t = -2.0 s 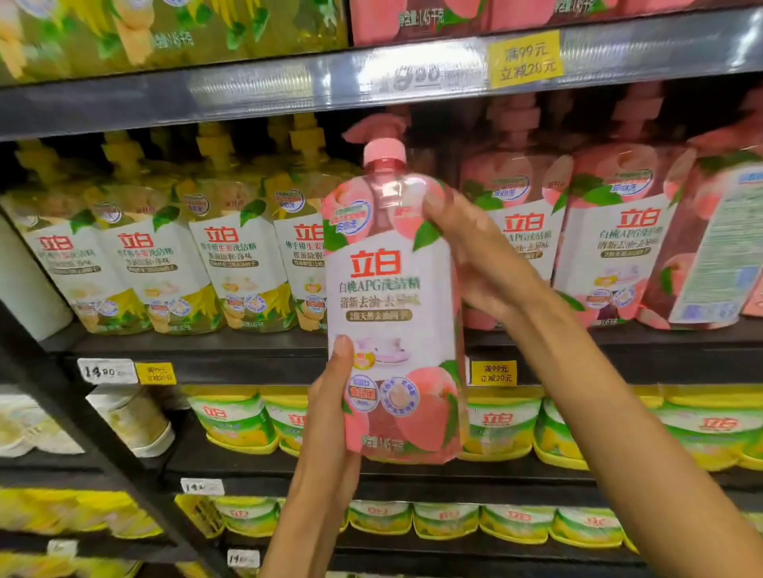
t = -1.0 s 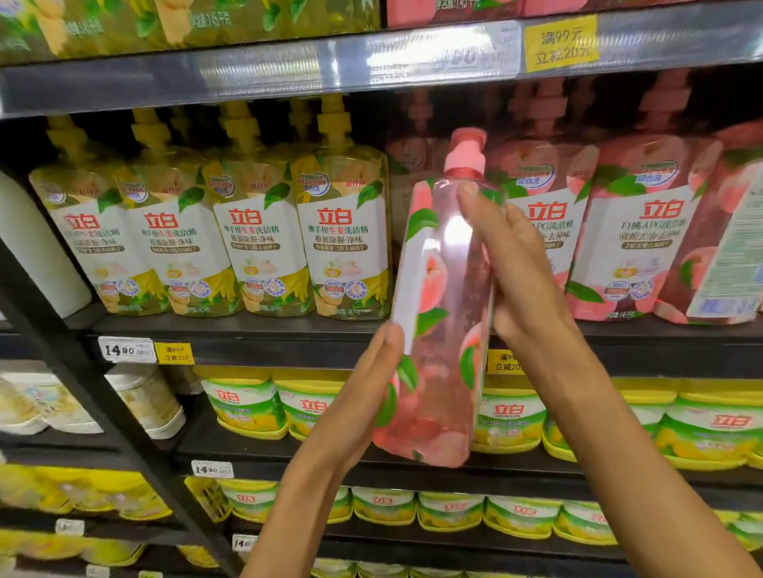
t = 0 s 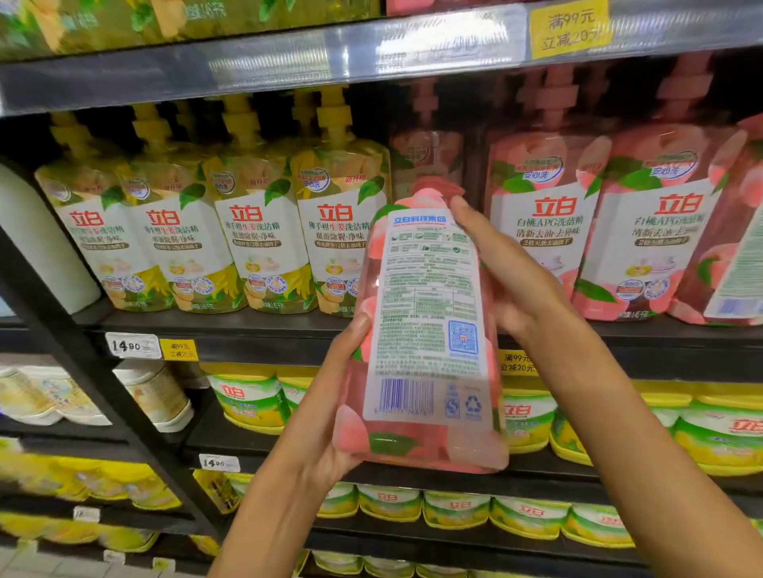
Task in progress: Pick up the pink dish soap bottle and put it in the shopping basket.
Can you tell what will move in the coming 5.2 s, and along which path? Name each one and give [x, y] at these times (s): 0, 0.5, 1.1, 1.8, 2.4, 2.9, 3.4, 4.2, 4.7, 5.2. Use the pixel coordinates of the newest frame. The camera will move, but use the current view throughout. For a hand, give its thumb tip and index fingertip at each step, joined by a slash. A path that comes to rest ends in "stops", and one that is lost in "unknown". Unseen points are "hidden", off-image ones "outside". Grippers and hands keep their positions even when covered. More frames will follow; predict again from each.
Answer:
pink peach dish soap pump bottle: [426, 328] [428, 327] [423, 298] [440, 302] [435, 320] [435, 281] [454, 274] [452, 299] [430, 304] [439, 305]
left hand: [394, 323]/[415, 321] [362, 281]/[435, 289] [386, 307]/[426, 301] [392, 286]/[424, 295] [441, 396]/[444, 349] [458, 380]/[410, 302] [429, 349]/[397, 284] [438, 353]/[423, 305] [397, 308]/[425, 307] [377, 281]/[423, 277]
right hand: [445, 202]/[419, 229] [455, 229]/[427, 252] [429, 209]/[465, 173] [443, 222]/[441, 185] [481, 233]/[425, 203] [460, 236]/[461, 164] [457, 356]/[469, 201] [478, 219]/[485, 168] [456, 202]/[428, 220] [462, 209]/[436, 229]

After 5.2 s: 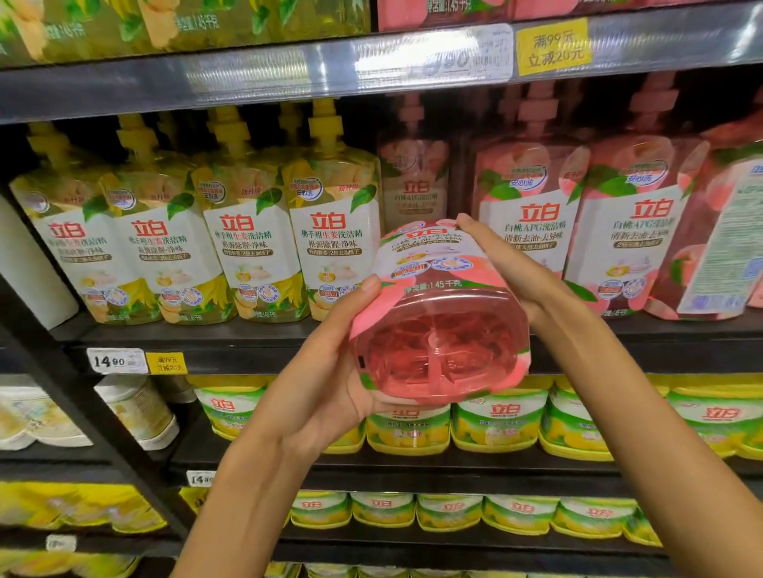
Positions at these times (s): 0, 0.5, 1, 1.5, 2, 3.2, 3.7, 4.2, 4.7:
pink peach dish soap pump bottle: [438, 310] [432, 297] [447, 307] [454, 286] [432, 298] [456, 303] [439, 327] [428, 326] [436, 309]
left hand: [382, 289]/[425, 283] [424, 338]/[430, 317] [438, 383]/[414, 315] [437, 368]/[367, 297] [430, 384]/[379, 303] [407, 333]/[427, 315] [380, 352]/[435, 323] [387, 318]/[432, 317] [380, 336]/[396, 317]
right hand: [454, 217]/[429, 236] [454, 192]/[438, 200] [450, 111]/[432, 114] [539, 105]/[539, 160] [503, 94]/[468, 129] [483, 158]/[441, 169] [470, 207]/[435, 219] [471, 211]/[436, 228] [463, 251]/[416, 252]

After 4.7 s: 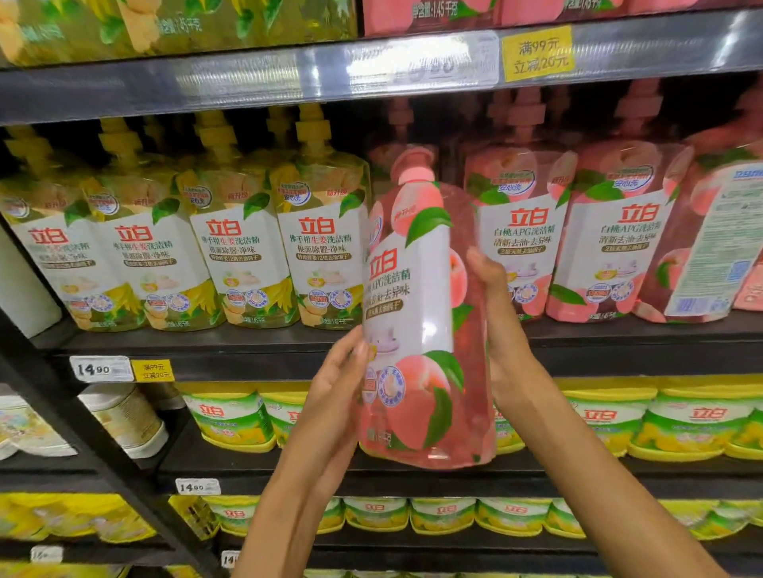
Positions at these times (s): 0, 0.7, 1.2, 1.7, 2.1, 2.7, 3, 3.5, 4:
pink peach dish soap pump bottle: [424, 316] [415, 288] [417, 252] [419, 250] [419, 240] [417, 234] stops
left hand: [368, 344]/[385, 323] [397, 315]/[396, 299] [410, 281]/[391, 267] [407, 294]/[382, 271] [414, 291]/[367, 258] [405, 293]/[368, 252] [406, 283]/[367, 247] [429, 279]/[402, 235] [524, 275]/[476, 236]
right hand: [451, 257]/[405, 257] [426, 249]/[433, 228] [421, 223]/[443, 191] [419, 227]/[459, 186] [428, 234]/[477, 190] [423, 222]/[477, 188] [426, 229]/[472, 191] [501, 195]/[536, 166] [505, 186]/[571, 184]

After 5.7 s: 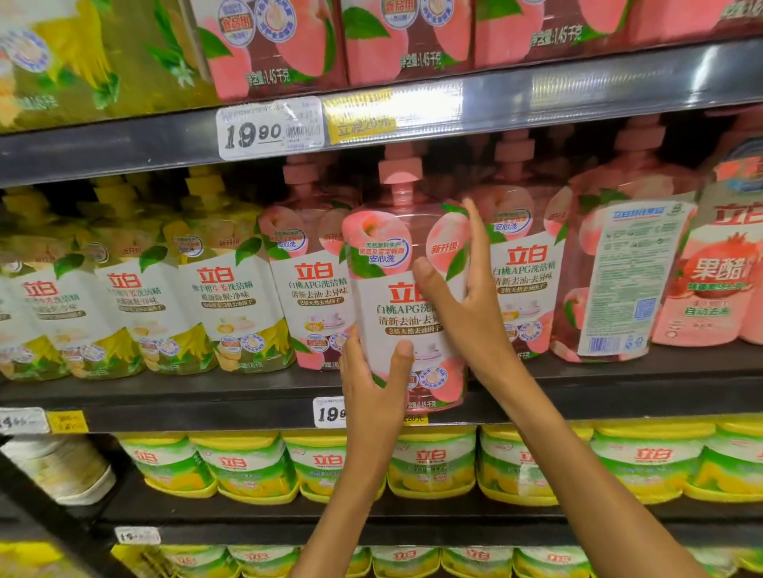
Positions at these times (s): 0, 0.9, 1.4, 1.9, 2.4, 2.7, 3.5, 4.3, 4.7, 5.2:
pink peach dish soap pump bottle: [409, 300] [442, 371] [414, 376] [425, 361] [438, 381] [431, 366] [406, 301] [406, 286] [410, 271] [408, 271]
left hand: [411, 340]/[379, 317] [385, 373]/[423, 360] unknown
right hand: [409, 259]/[462, 195] [428, 292]/[479, 224] [424, 279]/[438, 248] [448, 270]/[407, 267] [463, 388]/[430, 335] [438, 346]/[438, 306] [425, 254]/[450, 221] [430, 275]/[468, 232] [433, 264]/[463, 228] [497, 193]/[555, 227]

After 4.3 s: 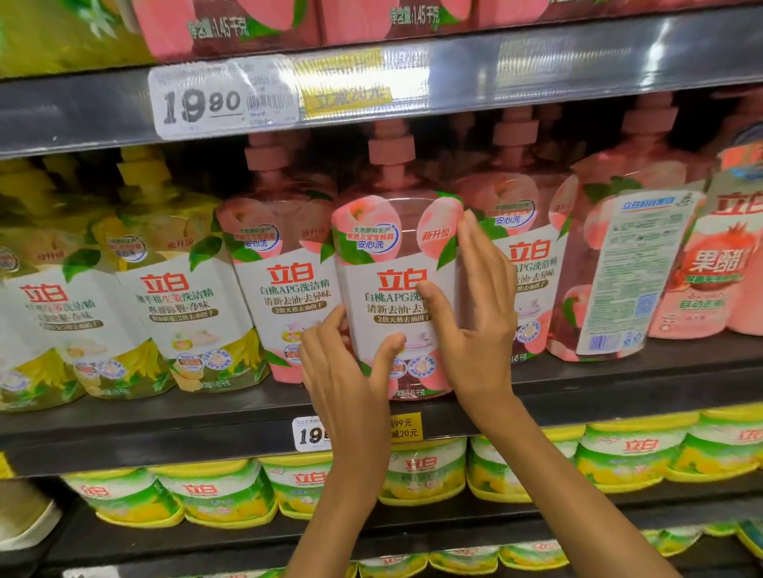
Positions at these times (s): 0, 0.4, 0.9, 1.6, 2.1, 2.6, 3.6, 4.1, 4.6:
pink peach dish soap pump bottle: [397, 290] [399, 271] stops
pink peach dish soap pump bottle: [525, 260] [525, 260] [509, 262] [521, 275] [528, 274] [546, 374] [680, 388] [687, 400] [695, 383]
left hand: [399, 329]/[346, 303] [402, 313]/[346, 294] [499, 338]/[464, 278] [504, 323]/[461, 277] [497, 300]/[477, 278] [519, 397]/[502, 368] [578, 389]/[635, 377] [728, 429]/[671, 407] [632, 401]/[621, 386]
right hand: [425, 277]/[467, 227] [426, 263]/[459, 221] [497, 182]/[563, 221] [522, 219]/[558, 179] [518, 194]/[548, 168] [555, 257]/[566, 216] outside/[691, 247] outside/[705, 230] outside

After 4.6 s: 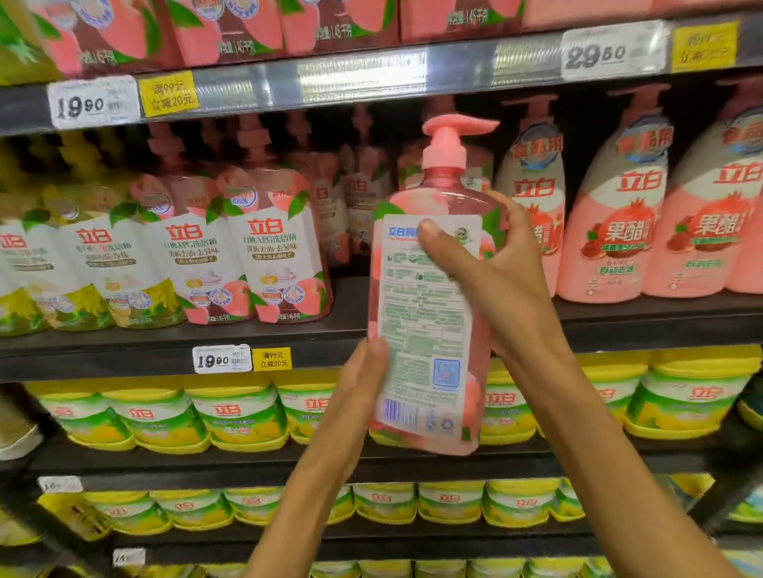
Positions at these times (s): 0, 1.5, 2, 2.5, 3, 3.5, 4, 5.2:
pink peach dish soap pump bottle: [432, 310] [422, 293] [403, 306] [377, 272] [352, 242] [344, 239] [353, 232] [353, 229]
pink peach dish soap pump bottle: [459, 179] [459, 179] [459, 179] [459, 179] [459, 179] [459, 179] [459, 179] [446, 226]
left hand: [366, 313]/[405, 319] [424, 415]/[387, 354] [373, 333]/[371, 296] [341, 265]/[353, 253] [324, 246]/[317, 222] [321, 257]/[295, 231] [337, 247]/[305, 224] [424, 270]/[399, 230]

